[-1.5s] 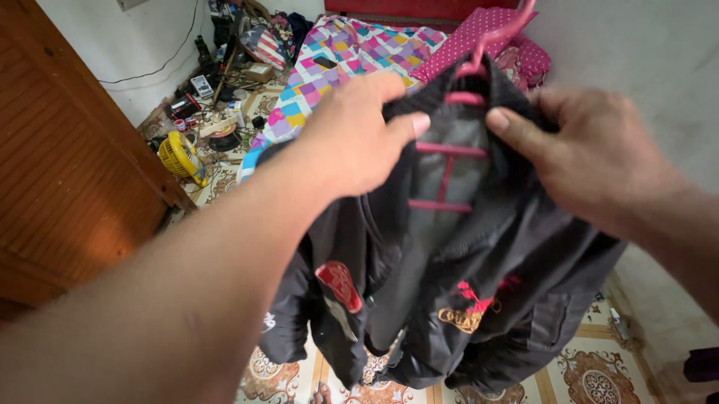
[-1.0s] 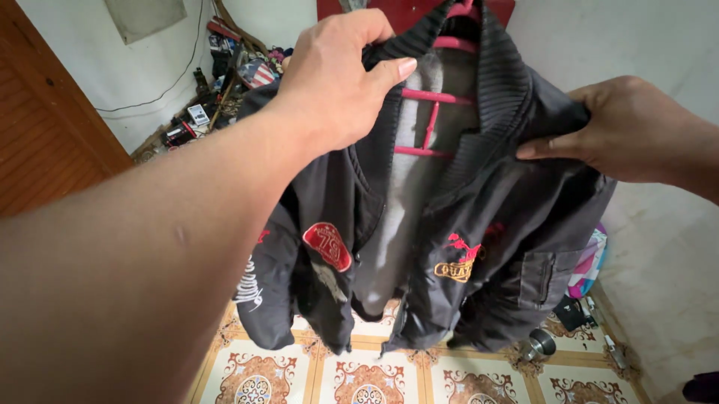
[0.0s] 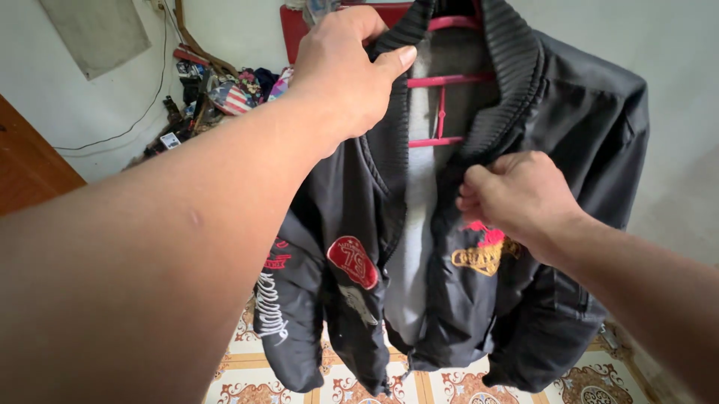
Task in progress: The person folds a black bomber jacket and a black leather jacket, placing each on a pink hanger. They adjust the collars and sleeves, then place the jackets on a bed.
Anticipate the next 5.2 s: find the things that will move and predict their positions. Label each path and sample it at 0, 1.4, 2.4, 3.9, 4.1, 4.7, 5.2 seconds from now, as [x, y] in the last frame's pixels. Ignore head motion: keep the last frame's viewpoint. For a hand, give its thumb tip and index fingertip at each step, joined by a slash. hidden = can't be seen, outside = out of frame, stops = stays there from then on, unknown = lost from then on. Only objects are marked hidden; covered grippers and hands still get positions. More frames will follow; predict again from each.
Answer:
black bomber jacket with patches on a pink hanger: [438, 202] [426, 246] [411, 263] [389, 271] [391, 270] [401, 247] [391, 236]
left hand: [406, 54]/[381, 56] [463, 10]/[455, 2] [470, 36]/[455, 81] [367, 184]/[349, 173] [358, 173]/[342, 170] [372, 155]/[353, 149] [390, 154]/[381, 145]
right hand: [467, 172]/[461, 194] [463, 131]/[477, 146] [461, 176]/[461, 186] [445, 224]/[448, 224] [449, 205]/[450, 198] [459, 179]/[468, 178] [457, 136]/[461, 131]

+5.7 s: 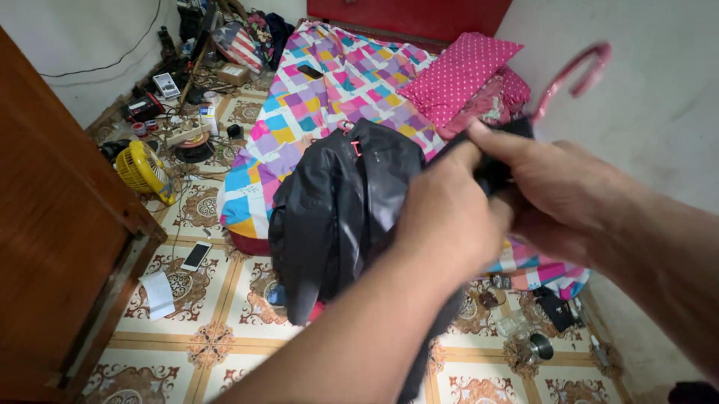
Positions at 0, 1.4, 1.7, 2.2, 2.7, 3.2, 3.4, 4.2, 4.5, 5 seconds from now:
black bomber jacket with patches on a pink hanger: [449, 297] [400, 377] [421, 353] [426, 303] [372, 254] [340, 213] [339, 202] [324, 140] [297, 121] [268, 107]
left hand: [514, 192]/[492, 150] [474, 268]/[440, 234] [416, 226]/[409, 223] [398, 203]/[388, 183] [331, 168]/[302, 143] [343, 144]/[337, 179] [330, 128]/[340, 147] [302, 93]/[311, 101] [287, 45]/[298, 51] [272, 38]/[288, 52]
right hand: [478, 135]/[466, 167] [516, 202]/[469, 219] [492, 228]/[450, 222] [499, 214]/[505, 211] [404, 167]/[411, 180] [345, 138]/[352, 144] [339, 132]/[350, 139] [354, 140]/[371, 151] [335, 121]/[339, 145] [277, 144]/[290, 181]

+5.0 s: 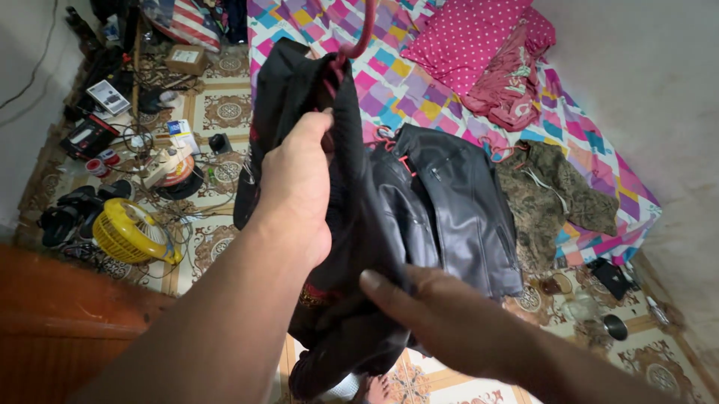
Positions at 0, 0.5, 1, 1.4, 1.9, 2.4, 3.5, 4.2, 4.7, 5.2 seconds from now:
black bomber jacket with patches on a pink hanger: [343, 224] [298, 191] [254, 156] [298, 171] [366, 183] [273, 176] [287, 181] [312, 214] [303, 186] [303, 186]
left hand: [327, 113]/[353, 123] [232, 67]/[246, 103] [176, 28]/[201, 51] [262, 79]/[288, 87] [369, 142]/[375, 138] [219, 96]/[231, 118] [279, 126]/[294, 131] [351, 157]/[349, 163] [340, 199]/[343, 206] [354, 204]/[355, 216]
right hand: [373, 281]/[392, 312] [297, 241]/[311, 276] [294, 210]/[276, 206] [319, 219]/[320, 210] [384, 194]/[393, 207] [275, 210]/[279, 200] [318, 218]/[340, 199] [346, 226]/[363, 210] [369, 232]/[397, 224] [385, 237]/[414, 230]

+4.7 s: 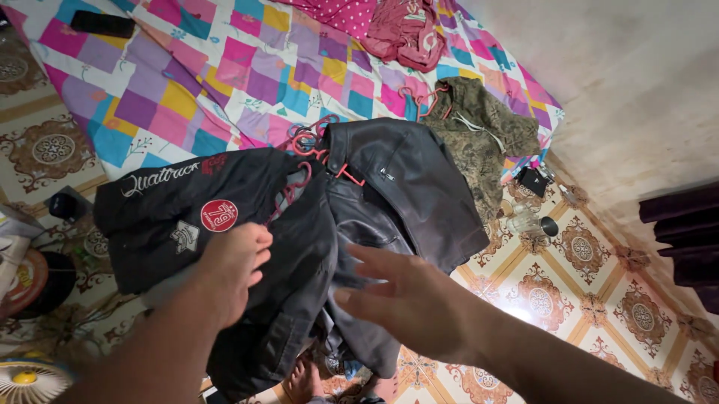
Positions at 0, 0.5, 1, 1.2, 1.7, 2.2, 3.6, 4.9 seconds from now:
black leather jacket on a pink hanger: [388, 213] [388, 213] [388, 213] [388, 213] [388, 213] [388, 213] [388, 213] [366, 176]
left hand: [267, 234]/[272, 235] [289, 235]/[293, 244] [302, 223]/[306, 226] [307, 226]/[312, 228] [323, 238]/[326, 236] [331, 242]/[337, 238] [320, 212]/[318, 217] [291, 192]/[274, 190]
right hand: [341, 297]/[356, 249] [360, 289]/[376, 246] [399, 266]/[396, 224] [412, 259]/[408, 223] [430, 270]/[422, 235] [436, 277]/[428, 238] [397, 174]/[385, 165] [403, 179]/[399, 178]

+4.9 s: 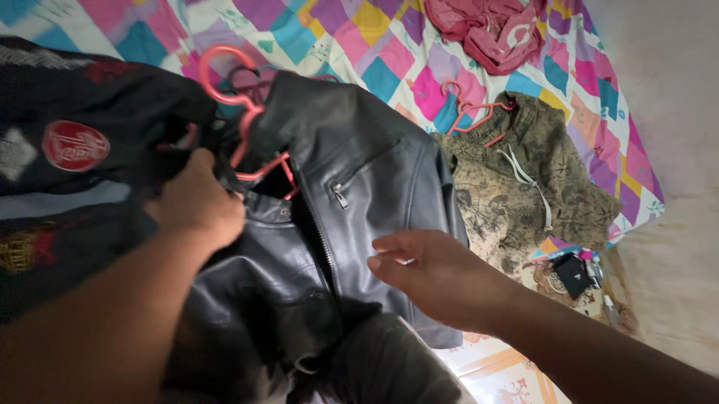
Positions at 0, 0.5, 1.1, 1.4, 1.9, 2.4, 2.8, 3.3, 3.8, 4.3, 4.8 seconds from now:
black leather jacket on a pink hanger: [320, 230] [362, 307] outside outside outside outside outside outside outside hidden outside
left hand: [237, 188]/[218, 173] [268, 307]/[257, 268] outside/[310, 374] unknown
right hand: [369, 264]/[376, 246] [428, 251]/[446, 138] outside/[583, 331] outside unknown

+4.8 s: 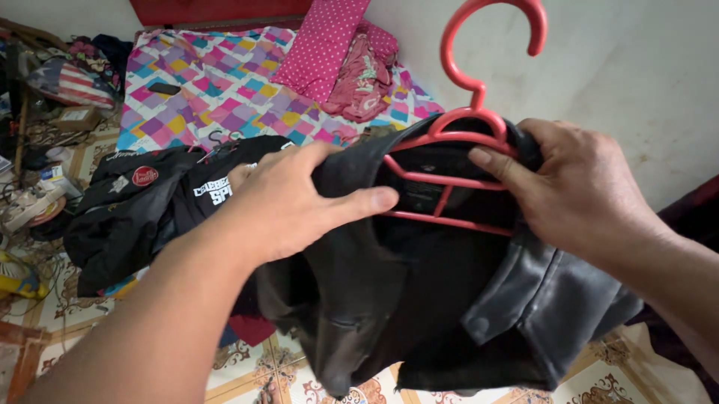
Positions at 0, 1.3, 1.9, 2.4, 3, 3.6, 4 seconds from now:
black leather jacket on a pink hanger: [438, 269] [420, 254] [439, 260] [392, 244] [418, 270] [403, 263] [401, 264]
left hand: [387, 197]/[335, 160] [253, 223]/[227, 239] [428, 162]/[414, 136] [381, 110]/[367, 97] [365, 145]/[346, 138] [394, 159]/[382, 144] [368, 160]/[358, 144]
right hand: [485, 164]/[516, 181] [507, 136]/[531, 154] [451, 159]/[486, 172] [509, 217]/[509, 202] [499, 200]/[531, 178] [470, 219]/[480, 181] [452, 244]/[463, 160]

